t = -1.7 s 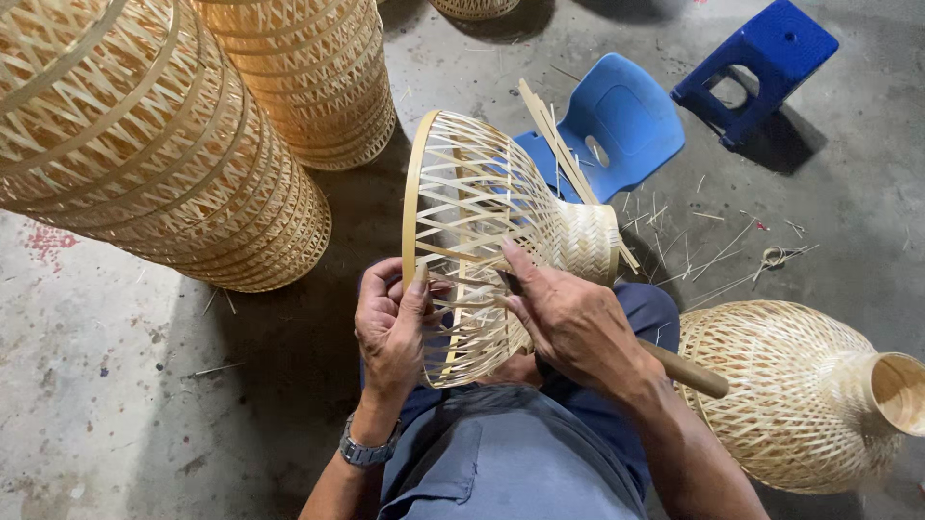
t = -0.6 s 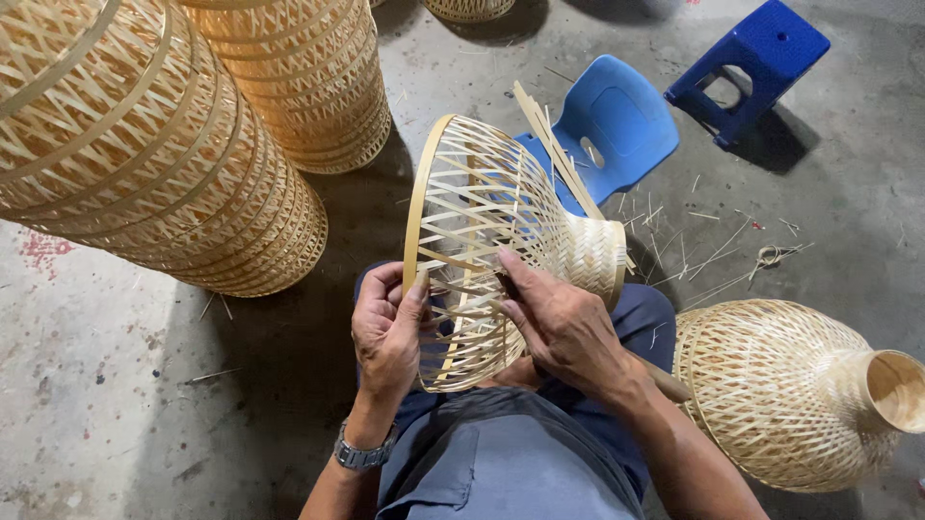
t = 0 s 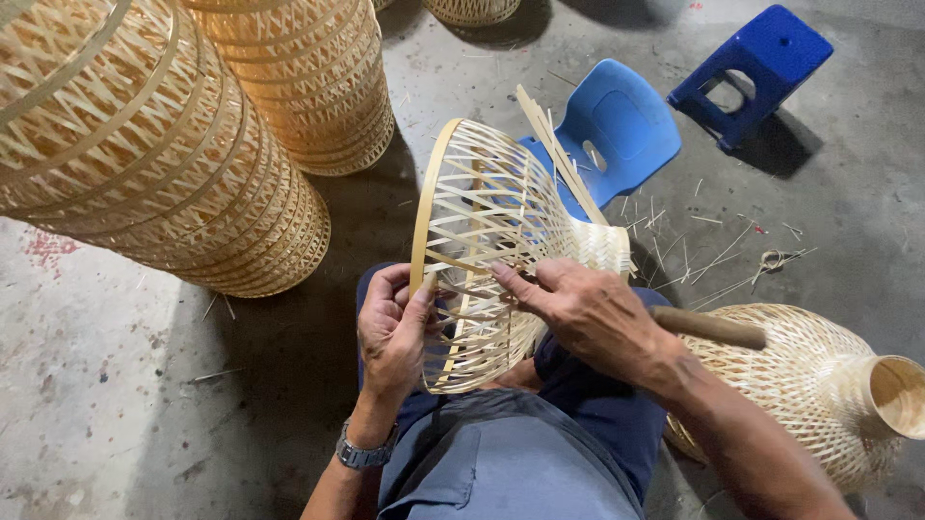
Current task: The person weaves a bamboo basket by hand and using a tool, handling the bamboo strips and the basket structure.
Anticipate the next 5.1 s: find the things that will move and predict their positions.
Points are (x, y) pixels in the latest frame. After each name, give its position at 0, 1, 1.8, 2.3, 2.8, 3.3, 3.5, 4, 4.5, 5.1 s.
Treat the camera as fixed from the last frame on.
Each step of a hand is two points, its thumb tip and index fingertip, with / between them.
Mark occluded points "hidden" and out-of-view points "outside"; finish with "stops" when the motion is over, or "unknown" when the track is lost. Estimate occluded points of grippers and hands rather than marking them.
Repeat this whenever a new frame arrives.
woven bamboo basket with narrow neck: (506, 243) (513, 239) (482, 249) (483, 250) (484, 236) (490, 210) (487, 218) (452, 232) (477, 227) (481, 231)
knife with wooden handle: (662, 319) hidden (652, 362) (627, 325) (638, 349) (639, 344) (639, 343) (636, 328) (633, 307) (677, 225)
left hand: (426, 286)/(426, 269) (416, 280)/(416, 267) (377, 286)/(378, 267) (372, 289)/(373, 268) (352, 295)/(353, 270) (350, 292)/(351, 270) (349, 304)/(352, 280) (358, 289)/(365, 254) (376, 278)/(389, 247) (388, 245)/(406, 219)
right hand: (534, 299)/(490, 263) (524, 306)/(515, 258) (604, 258)/(611, 238) (587, 267)/(589, 259) (593, 283)/(598, 265) (602, 287)/(613, 274) (605, 281)/(611, 266) (569, 291)/(565, 240) (493, 310)/(472, 239) (517, 274)/(474, 252)

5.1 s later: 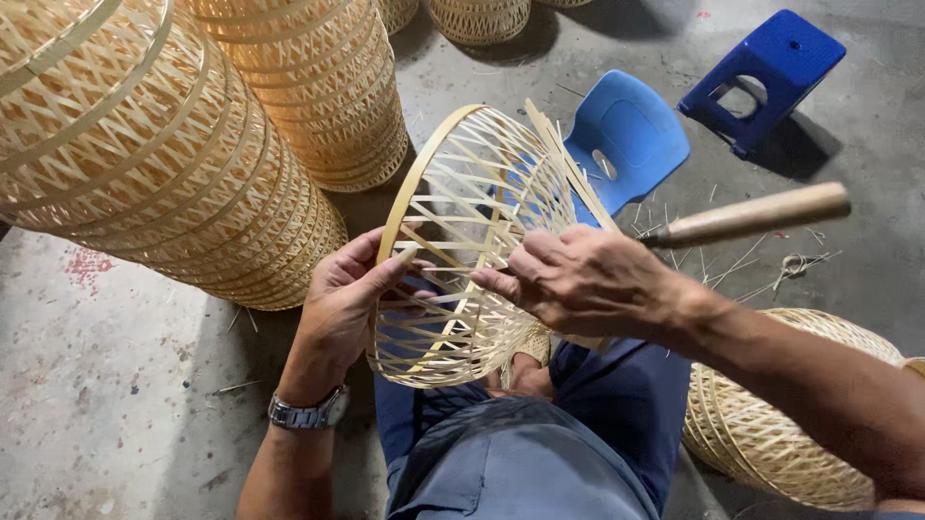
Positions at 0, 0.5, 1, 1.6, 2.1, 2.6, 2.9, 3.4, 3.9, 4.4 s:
woven bamboo basket with narrow neck: (484, 243) (466, 235) (471, 223) (491, 224) (499, 214) (501, 220) (510, 222) (560, 220) (557, 234) (557, 231)
knife with wooden handle: (672, 234) (677, 361) (617, 323) (631, 326) (641, 344) (644, 347) (646, 349) (676, 365) stops
left hand: (395, 257)/(413, 233) (341, 268)/(355, 235) (317, 266)/(353, 238) (366, 286)/(370, 233) (395, 281)/(363, 235) (437, 290)/(417, 259) (343, 286)/(347, 235) (224, 222)/(274, 184) (217, 226)/(262, 186) (221, 222)/(270, 185)
right hand: (519, 284)/(477, 263) (652, 247)/(646, 249) (586, 269)/(587, 258) (607, 263)/(608, 254) (615, 271)/(621, 269) (611, 275)/(618, 273) (622, 269)/(626, 263) (658, 269)/(667, 274) (652, 277)/(661, 272) (651, 277)/(659, 272)

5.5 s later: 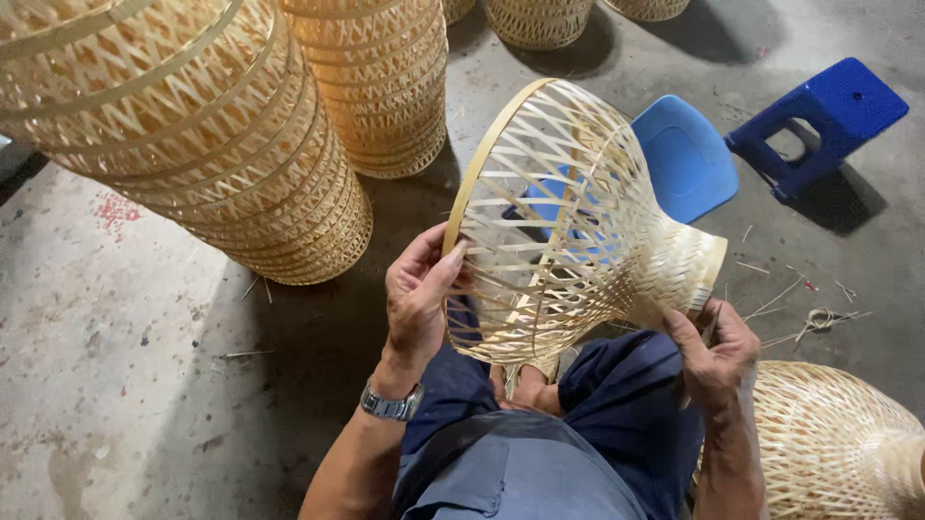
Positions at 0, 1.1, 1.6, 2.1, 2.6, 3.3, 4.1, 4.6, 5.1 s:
woven bamboo basket with narrow neck: (575, 231) (568, 228) (570, 226) (539, 206) (542, 197) (538, 205) (519, 208) (508, 215) (517, 226)
knife with wooden handle: hidden hidden hidden (653, 380) (637, 363) (639, 380) (662, 388) (659, 343) (657, 312)
left hand: (454, 252)/(462, 223) (436, 253)/(454, 238) (453, 251)/(479, 241) (471, 269)/(490, 254) (477, 274)/(498, 263) (467, 271)/(487, 262) (437, 258)/(461, 244) (405, 257)/(429, 243) (394, 257)/(401, 224)
right hand: (674, 315)/(684, 319) (660, 313)/(663, 316) (688, 296)/(692, 285) (551, 315)/(561, 263) (516, 297)/(539, 229) (515, 291)/(511, 243) (537, 309)/(549, 250) (612, 246)/(647, 215) (641, 256)/(639, 252)

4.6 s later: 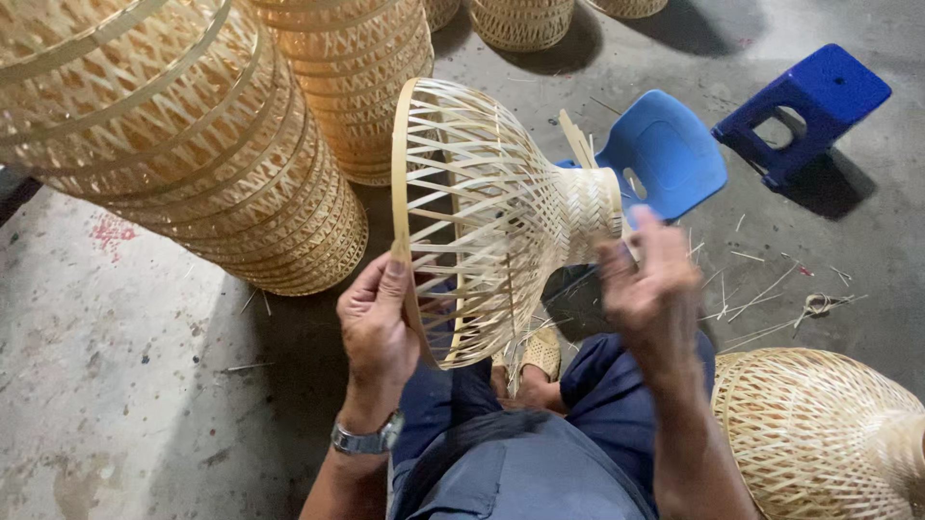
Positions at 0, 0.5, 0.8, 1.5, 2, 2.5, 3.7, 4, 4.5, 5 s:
woven bamboo basket with narrow neck: (494, 220) (505, 229) (512, 225) (540, 226) (534, 238) (531, 243) (547, 237) (543, 239) (539, 242) (533, 246)
knife with wooden handle: (651, 340) (649, 309) (659, 307) (698, 309) hidden hidden hidden hidden hidden hidden
left hand: (393, 265)/(417, 251) (383, 266)/(389, 232) (401, 276)/(380, 227) (406, 269)/(415, 249) (401, 273)/(414, 257) (410, 271)/(421, 256) (426, 273)/(435, 251) (423, 275)/(432, 256) (416, 279)/(428, 261) (411, 277)/(425, 265)
right hand: (599, 246)/(633, 213) (631, 254)/(629, 249) (635, 258)/(636, 252) (659, 283)/(670, 275) (639, 312)/(650, 299) (633, 290)/(636, 278) (652, 299)/(658, 300) (644, 304)/(651, 305) (638, 307)/(641, 302) (633, 308)/(638, 309)

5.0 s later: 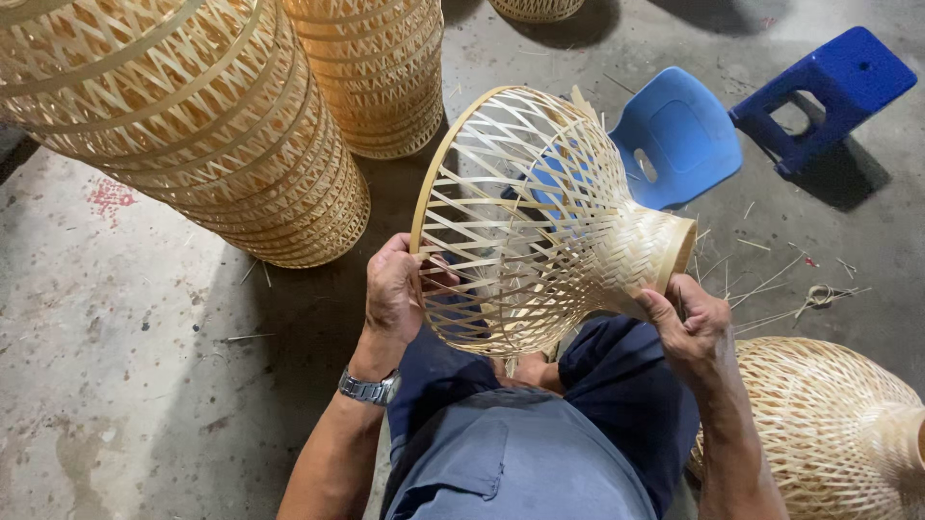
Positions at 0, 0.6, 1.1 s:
woven bamboo basket with narrow neck: (542, 228) (552, 216) (563, 223)
left hand: (416, 256)/(431, 244) (422, 263)/(435, 250) (408, 239)/(428, 229)
right hand: (642, 294)/(646, 296) (649, 290)/(652, 274) (645, 297)/(678, 309)

